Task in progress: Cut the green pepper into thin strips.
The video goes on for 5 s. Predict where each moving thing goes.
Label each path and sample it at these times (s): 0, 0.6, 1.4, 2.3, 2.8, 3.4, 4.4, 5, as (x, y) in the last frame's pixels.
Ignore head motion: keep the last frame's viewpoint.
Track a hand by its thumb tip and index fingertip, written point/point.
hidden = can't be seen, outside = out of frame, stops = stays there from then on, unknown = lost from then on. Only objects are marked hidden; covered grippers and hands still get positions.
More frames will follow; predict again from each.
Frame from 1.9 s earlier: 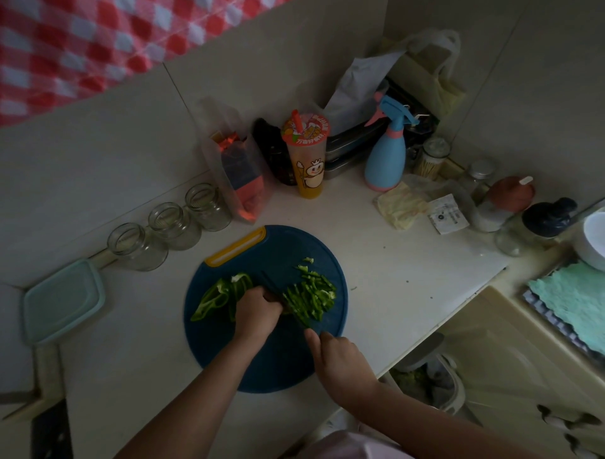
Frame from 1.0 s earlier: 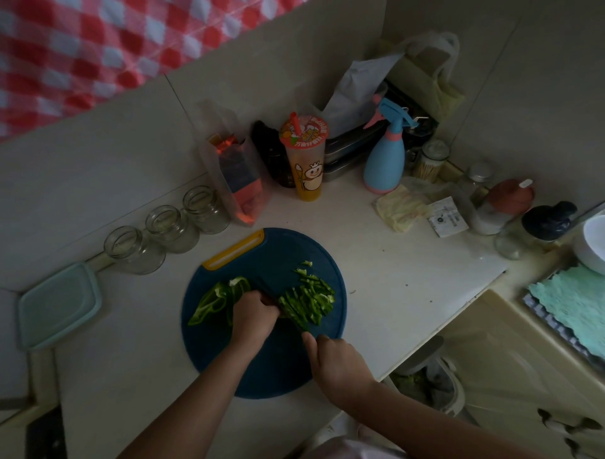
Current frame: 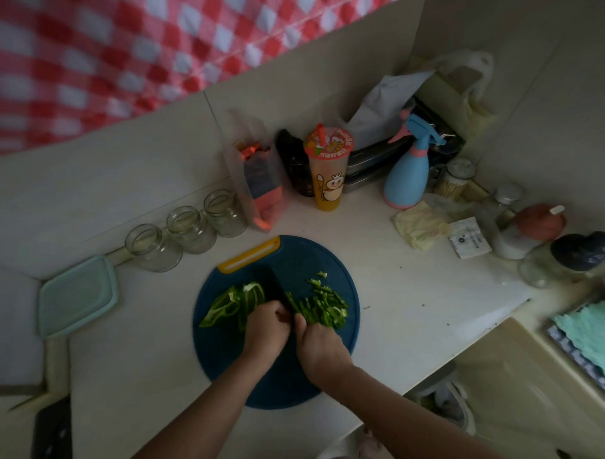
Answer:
black kitchen knife: (294, 309) (309, 338) (307, 338) (313, 330) (312, 335) (311, 337) (307, 328) (304, 330)
left hand: (290, 318)/(294, 321) (285, 324)/(285, 324) (282, 323)/(278, 323) (292, 319)/(282, 319) (293, 320)/(280, 311) (294, 322)/(285, 310) (290, 321)/(279, 320) (286, 325)/(279, 319)
right hand: (297, 311)/(297, 342) (315, 344)/(325, 382) (314, 344)/(318, 368) (317, 322)/(322, 363) (319, 331)/(326, 371) (316, 329)/(322, 372) (315, 325)/(312, 353) (310, 330)/(321, 364)

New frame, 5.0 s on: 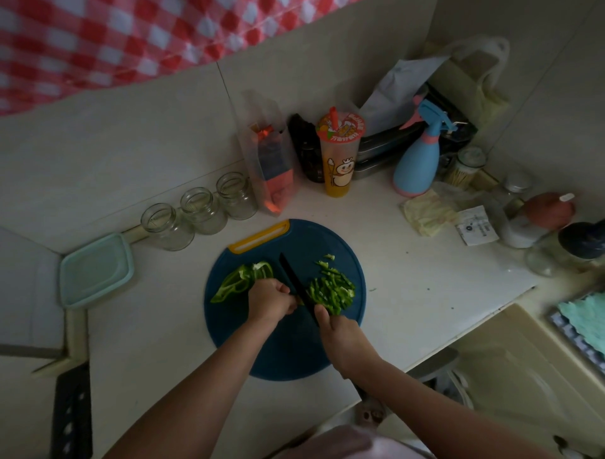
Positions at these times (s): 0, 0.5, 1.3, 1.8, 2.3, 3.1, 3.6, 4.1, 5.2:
black kitchen knife: (312, 307) (308, 300) (303, 301) (309, 307) (308, 310) (315, 287) (308, 290) (316, 288) (308, 265)
large green pepper piece: (261, 272) (261, 272) (261, 272) (261, 272) (261, 272) (261, 272) (261, 281) (281, 281) (293, 279)
left hand: (293, 303)/(287, 297) (295, 301)/(284, 297) (290, 302)/(287, 300) (294, 301)/(286, 299) (292, 302)/(287, 299) (300, 279)/(300, 275) (259, 273)/(255, 264) (275, 268)/(272, 262) (301, 308)/(295, 267)
right hand: (318, 307)/(327, 340) (311, 295)/(309, 328) (305, 303)/(307, 333) (311, 296)/(311, 332) (311, 300)/(310, 334) (324, 280)/(323, 317) (314, 284)/(317, 322) (323, 282)/(325, 321) (300, 293)/(309, 297)

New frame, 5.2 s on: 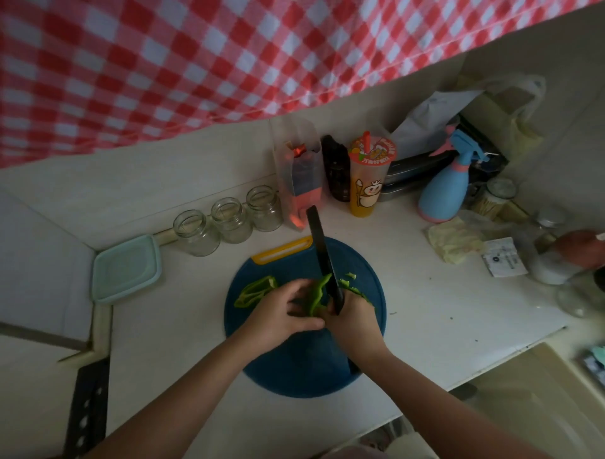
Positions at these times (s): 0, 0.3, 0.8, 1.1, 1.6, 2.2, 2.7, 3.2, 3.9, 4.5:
black kitchen knife: (332, 282) (327, 289) (322, 325) (319, 331) (322, 333) (323, 321) (327, 322) (323, 328) (317, 314) (320, 324)
large green pepper piece: (318, 294) (303, 307) (298, 314) (299, 315) (300, 312) (302, 303) (298, 310) (299, 308) (301, 303) (298, 308)
left hand: (324, 324)/(320, 282) (322, 338)/(309, 298) (312, 331)/(298, 308) (313, 326)/(295, 307) (311, 327)/(295, 306) (315, 321)/(301, 303) (313, 328)/(299, 304) (313, 321)/(298, 297) (315, 320)/(299, 301) (312, 327)/(300, 302)
right hand: (322, 310)/(331, 314) (314, 314)/(330, 321) (325, 334)/(336, 361) (322, 339)/(335, 362) (325, 339)/(338, 366) (326, 316)/(331, 349) (332, 324)/(344, 361) (329, 329)/(345, 368) (322, 310)/(322, 344) (326, 326)/(338, 364)

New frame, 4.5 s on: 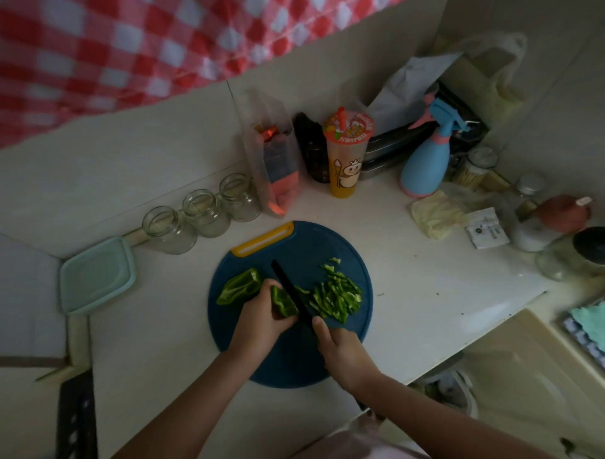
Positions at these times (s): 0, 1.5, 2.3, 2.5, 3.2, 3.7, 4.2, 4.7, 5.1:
black kitchen knife: (307, 316) (306, 313) (303, 331) (303, 333) (296, 314) (312, 316) (302, 330) stops
large green pepper piece: (283, 302) (274, 305) (281, 315) (279, 316) (280, 312) (285, 308) (281, 313) stops
left hand: (300, 318)/(285, 294) (297, 322)/(274, 300) (306, 330)/(282, 303) (303, 329)/(279, 306) (304, 323)/(283, 303) (301, 326)/(287, 291) (304, 325)/(283, 301) stops
right hand: (313, 317)/(328, 354) (309, 311)/(311, 345) (308, 337)/(325, 370) (307, 341)/(325, 372) (296, 317)/(300, 349) (316, 314)/(321, 349) (308, 339)/(316, 358) (311, 343)/(324, 373) (307, 341)/(319, 370)

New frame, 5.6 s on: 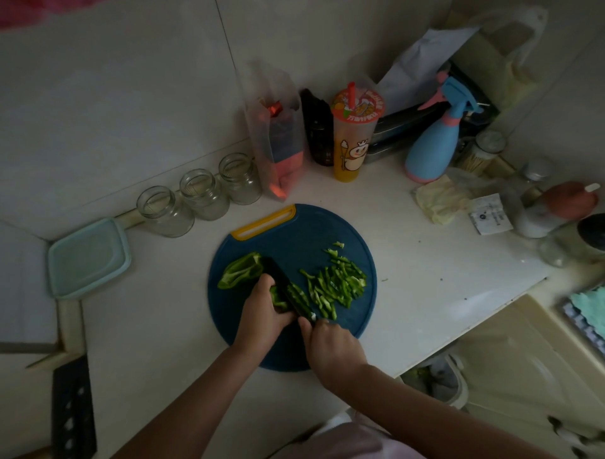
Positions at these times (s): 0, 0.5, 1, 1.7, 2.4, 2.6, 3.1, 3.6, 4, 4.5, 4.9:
black kitchen knife: (297, 309) (322, 302) (307, 321) (310, 315) (310, 317) (310, 315) (311, 316) (311, 314) (305, 311) (296, 290) (311, 307)
left hand: (301, 310)/(279, 286) (305, 314)/(283, 291) (303, 311)/(278, 285) (308, 309)/(286, 273) (307, 309)/(287, 277) (308, 309)/(286, 279) (308, 309)/(288, 280) (307, 310)/(286, 291) (304, 308)/(284, 290) (304, 306)/(287, 289) (301, 312)/(281, 284)
right hand: (300, 317)/(315, 329) (327, 300)/(336, 341) (312, 329)/(326, 356) (315, 324)/(328, 345) (314, 326)/(325, 343) (315, 325)/(326, 339) (317, 325)/(326, 344) (315, 321)/(325, 338) (309, 318)/(319, 338) (302, 292)/(305, 322) (317, 315)/(329, 347)

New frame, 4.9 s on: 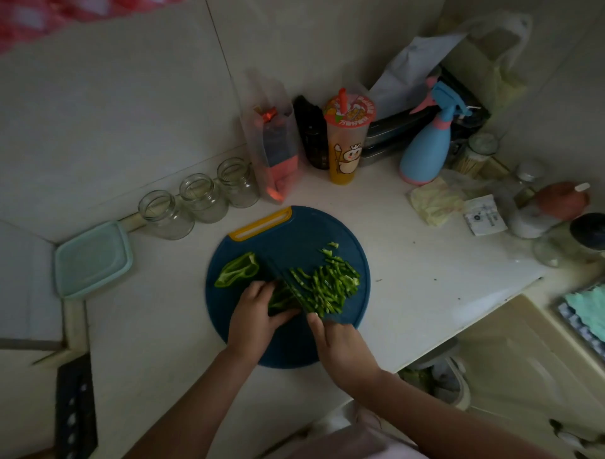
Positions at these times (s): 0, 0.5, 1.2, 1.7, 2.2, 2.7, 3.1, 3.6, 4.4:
large green pepper piece: (282, 299) (276, 303) (275, 300) (279, 299) (279, 293) (281, 296) (273, 295) (279, 298) (274, 288)
left hand: (295, 311)/(277, 285) (290, 313)/(276, 289) (271, 293)/(269, 291) (272, 283)/(274, 288) (280, 280)/(278, 281) (281, 286)/(271, 287) (278, 287)/(272, 282) (278, 281)/(272, 285) (278, 288)/(275, 282)
right hand: (309, 314)/(321, 345) (303, 322)/(315, 335) (307, 321)/(320, 334) (308, 314)/(317, 344) (306, 294)/(306, 331) (313, 310)/(329, 350) (308, 321)/(325, 353) (313, 316)/(327, 348) (309, 290)/(306, 325)

